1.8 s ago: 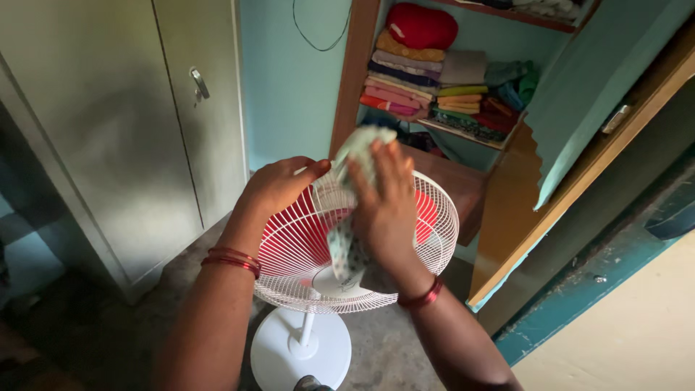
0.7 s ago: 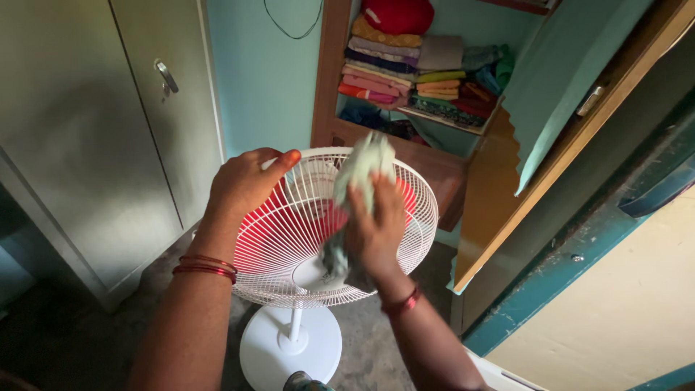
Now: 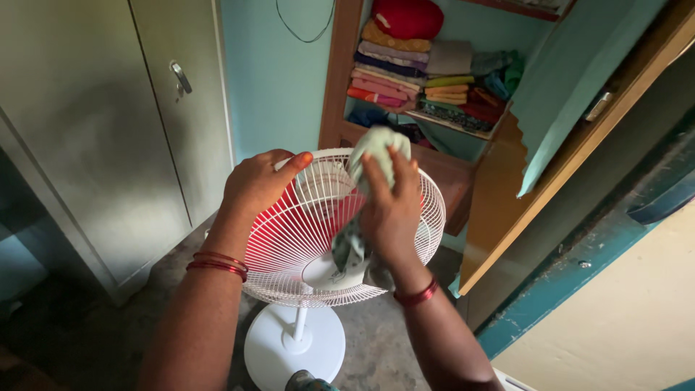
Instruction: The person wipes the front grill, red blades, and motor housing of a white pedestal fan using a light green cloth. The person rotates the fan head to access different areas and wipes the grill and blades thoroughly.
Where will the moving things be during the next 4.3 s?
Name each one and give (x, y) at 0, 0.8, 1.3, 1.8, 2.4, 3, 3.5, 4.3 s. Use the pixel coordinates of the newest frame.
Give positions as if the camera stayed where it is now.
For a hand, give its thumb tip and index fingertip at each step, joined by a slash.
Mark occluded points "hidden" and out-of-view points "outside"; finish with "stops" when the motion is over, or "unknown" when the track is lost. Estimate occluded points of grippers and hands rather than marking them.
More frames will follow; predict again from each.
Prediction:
light green cloth: (369, 179) (319, 257) (303, 253) (314, 257) (319, 274) (289, 278) (327, 287) (319, 282)
left hand: (310, 156)/(295, 162) (317, 157)/(294, 162) (316, 159)/(298, 166) (320, 156)/(299, 160) (316, 152)/(297, 159) (321, 153)/(297, 154) (304, 157)/(291, 159) (378, 179)/(332, 153)
right hand: (377, 190)/(368, 157) (309, 285)/(296, 268) (308, 281)/(285, 264) (258, 277)/(238, 260) (297, 299)/(273, 282) (239, 299)/(227, 290) (321, 310)/(299, 296) (311, 310)/(299, 294)

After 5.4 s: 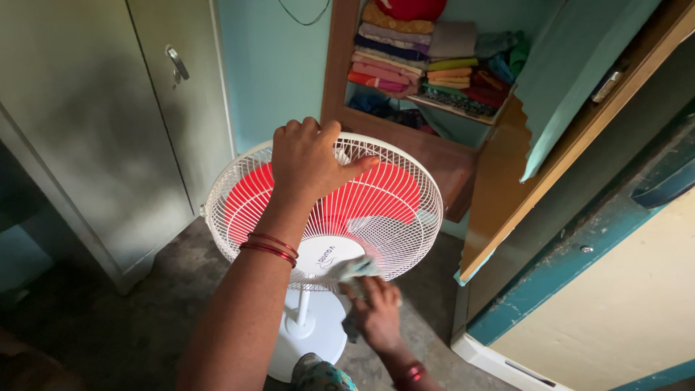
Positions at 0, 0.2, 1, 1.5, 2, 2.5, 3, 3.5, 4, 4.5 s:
light green cloth: (354, 275) (357, 270) (390, 268) (380, 198) (373, 218) (406, 206) (372, 245) (417, 224) (383, 249) (414, 228)
left hand: (377, 165)/(330, 142) (377, 166)/(330, 142) (375, 167)/(330, 142) (371, 171)/(328, 141) (371, 172)/(328, 143) (371, 179)/(326, 148) (369, 178)/(327, 147) (366, 187)/(326, 151) (365, 192)/(328, 153) (362, 186)/(324, 150)
right hand: (355, 310)/(345, 286) (353, 295)/(345, 264) (393, 286)/(386, 270) (355, 221)/(373, 194) (373, 241)/(368, 220) (401, 223)/(421, 192) (371, 267)/(373, 252) (409, 229)/(441, 204) (375, 266)/(387, 252) (410, 228)/(442, 202)

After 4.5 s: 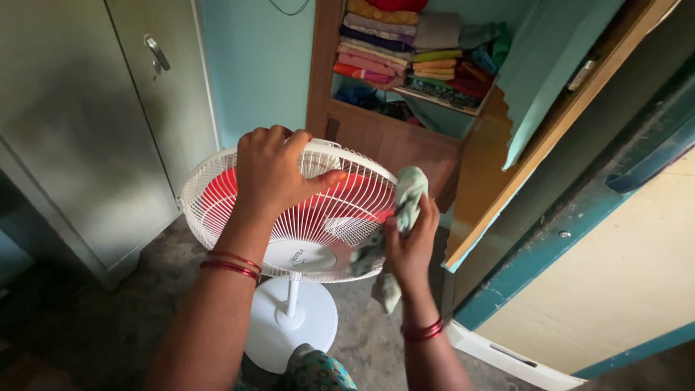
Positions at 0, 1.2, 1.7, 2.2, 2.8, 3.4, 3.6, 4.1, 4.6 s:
light green cloth: (397, 219) (386, 231) (367, 237) (360, 243) (407, 230) (333, 271) (395, 260) (370, 231) (401, 230)
left hand: (343, 179)/(303, 143) (347, 161)/(303, 132) (337, 159)/(302, 129) (341, 162)/(301, 133) (341, 164)/(303, 133) (337, 168)/(301, 139) (339, 170)/(302, 139) (338, 177)/(303, 142) (339, 181)/(302, 144)
right hand: (393, 220)/(423, 193) (370, 256)/(392, 229) (364, 258)/(374, 231) (349, 268)/(358, 239) (393, 233)/(429, 211) (332, 295)/(335, 266) (402, 248)/(433, 228) (337, 256)/(346, 229) (397, 235)/(432, 210)

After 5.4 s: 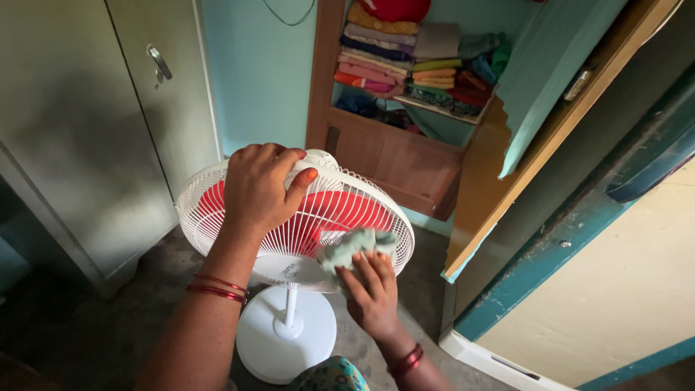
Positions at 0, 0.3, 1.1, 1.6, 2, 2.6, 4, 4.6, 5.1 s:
light green cloth: (351, 251) (360, 205) (385, 258) (337, 227) (383, 260) (341, 237) (397, 292) (392, 280) (346, 239)
white pedestal fan with red blades: (295, 226) (294, 223) (291, 230) (296, 231) (298, 234) (292, 235) stops
left hand: (315, 170)/(301, 156) (310, 167)/(301, 155) (314, 200)/(307, 178) (302, 206)/(302, 180) (305, 208)/(302, 186) (307, 195)/(308, 185) (304, 200)/(305, 190) (307, 199)/(308, 190) (310, 193)/(308, 184)
right hand: (354, 286)/(340, 263) (350, 230)/(341, 194) (396, 257)/(383, 223) (354, 223)/(325, 189) (378, 263)/(366, 227) (347, 238)/(316, 222) (396, 295)/(397, 286) (384, 288)/(387, 266) (339, 253)/(341, 207)

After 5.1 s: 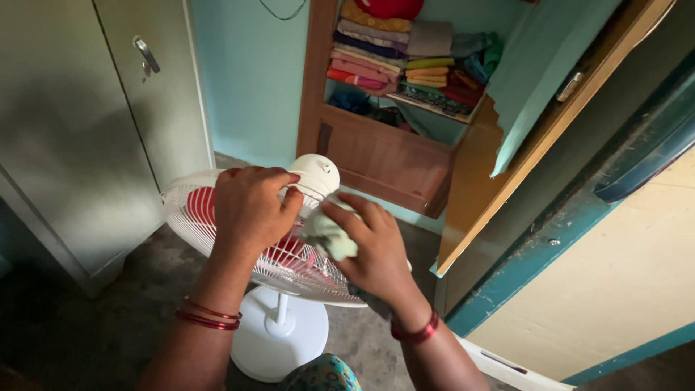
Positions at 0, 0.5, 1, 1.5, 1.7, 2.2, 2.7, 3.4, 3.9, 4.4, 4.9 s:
light green cloth: (333, 236) (390, 282) (430, 269) (356, 206) (335, 235) (375, 205) (373, 202) (380, 169) (310, 198) (282, 174) (290, 264)
white pedestal fan with red blades: (280, 237) (280, 237) (282, 238) (286, 220) (283, 222) (283, 220) (288, 225) (293, 208) (298, 198) (300, 201) (303, 202)
left hand: (297, 189)/(295, 180) (306, 192)/(301, 181) (287, 255)/(307, 169) (323, 204)/(306, 152) (324, 202)/(306, 151) (324, 197)/(297, 164) (268, 209)/(260, 135) (269, 194)/(246, 146) (258, 170)/(228, 127) (264, 164)/(239, 135) (259, 159)/(235, 136)
right hand: (327, 249)/(329, 203) (399, 283)/(407, 258) (445, 264)/(456, 244) (341, 227)/(367, 196) (318, 253)/(335, 227) (358, 221)/(376, 193) (365, 226)/(382, 189) (377, 160)/(382, 127) (310, 223)/(305, 190) (285, 195)/(275, 161) (299, 284)/(279, 268)

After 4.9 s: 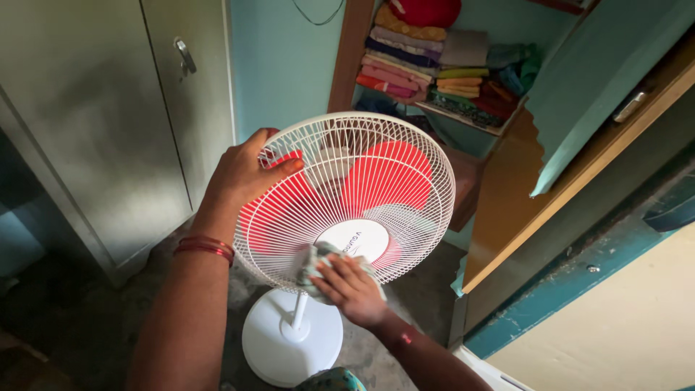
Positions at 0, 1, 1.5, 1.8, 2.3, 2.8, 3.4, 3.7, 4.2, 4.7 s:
light green cloth: (324, 269) (397, 283) (424, 306) (424, 315) (410, 358) (442, 332) (408, 335) (434, 341) (437, 330) (360, 357)
white pedestal fan with red blades: (342, 207) (340, 213) (326, 222) stops
left hand: (304, 163)/(280, 140) (288, 177)/(264, 135) (401, 362)/(373, 300) (402, 353)/(390, 303) (418, 361)/(407, 300) (385, 383)/(369, 328) (357, 327)/(360, 302) (378, 386)/(396, 298) (410, 353)/(401, 330) (371, 305)/(384, 313)
right hand: (331, 290)/(313, 273) (395, 293)/(400, 273) (460, 303)/(434, 283) (495, 328)/(434, 296) (437, 355)/(442, 311) (497, 316)/(475, 299) (457, 311)/(466, 293) (446, 309)/(460, 284) (433, 306)/(447, 278) (419, 351)/(401, 311)

